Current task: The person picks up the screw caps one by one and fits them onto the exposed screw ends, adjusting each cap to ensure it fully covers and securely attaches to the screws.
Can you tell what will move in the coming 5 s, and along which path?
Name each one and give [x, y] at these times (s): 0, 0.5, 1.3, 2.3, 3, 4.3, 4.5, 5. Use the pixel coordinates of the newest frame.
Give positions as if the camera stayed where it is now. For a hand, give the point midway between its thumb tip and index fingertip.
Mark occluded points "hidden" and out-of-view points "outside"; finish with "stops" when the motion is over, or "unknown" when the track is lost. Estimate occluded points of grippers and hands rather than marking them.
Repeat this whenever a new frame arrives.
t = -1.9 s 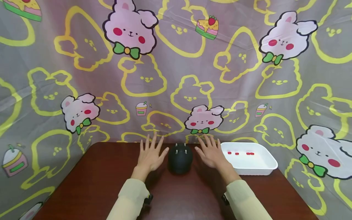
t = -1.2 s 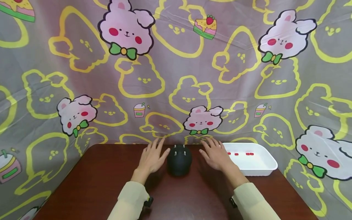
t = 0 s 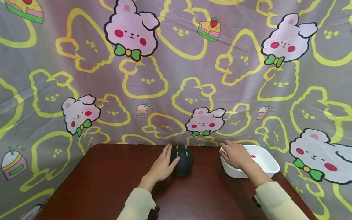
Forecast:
right hand: [220, 149] [231, 152] [232, 153] [234, 159] [236, 159] [232, 159] stops

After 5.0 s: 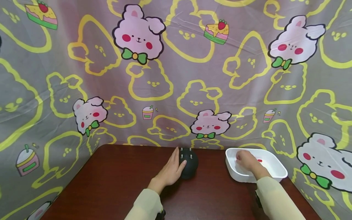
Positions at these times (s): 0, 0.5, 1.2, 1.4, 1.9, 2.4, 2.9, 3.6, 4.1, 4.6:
small red screw cap: [239, 159] [239, 156] [234, 151] [233, 151] [226, 147] [218, 144] [212, 143] [201, 141] [196, 141] [191, 142]
right hand: [238, 161] [237, 157] [234, 152] [232, 150] [224, 148] [218, 146] [212, 144] [201, 143] [194, 142] [190, 143]

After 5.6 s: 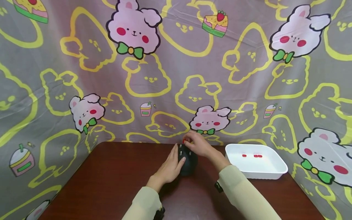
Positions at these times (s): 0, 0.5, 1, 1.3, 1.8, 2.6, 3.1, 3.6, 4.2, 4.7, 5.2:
right hand: [183, 142] [181, 144] [180, 144] [179, 145] [179, 146] [179, 146] [179, 146] [181, 146] [184, 144] [188, 144] [194, 143]

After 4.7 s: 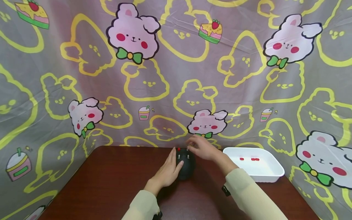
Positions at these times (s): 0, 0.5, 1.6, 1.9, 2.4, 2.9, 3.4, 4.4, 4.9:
right hand: [186, 147] [191, 146] [210, 148] [213, 148] [220, 150] [226, 151] [230, 152] [237, 155] [241, 157]

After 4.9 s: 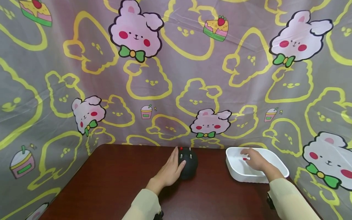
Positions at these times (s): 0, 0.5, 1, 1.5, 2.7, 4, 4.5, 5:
small red screw cap: [245, 159] [245, 159] [245, 159] [245, 161] [247, 161] [240, 158] [237, 156] [232, 154]
right hand: [245, 158] [247, 162] [246, 162] [245, 163] [247, 165] [239, 160] [236, 156] [231, 154]

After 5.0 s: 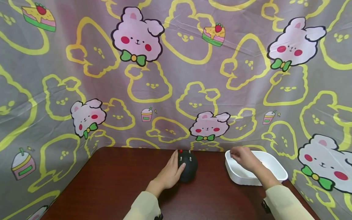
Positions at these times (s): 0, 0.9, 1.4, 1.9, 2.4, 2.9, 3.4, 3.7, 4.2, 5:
small red screw cap: [232, 156] [227, 153] [223, 152] [219, 151] [215, 150] [211, 149] [207, 149] [204, 149] [200, 150] [194, 149]
right hand: [231, 156] [226, 155] [222, 154] [219, 153] [215, 152] [210, 150] [205, 150] [203, 150] [199, 151] [193, 151]

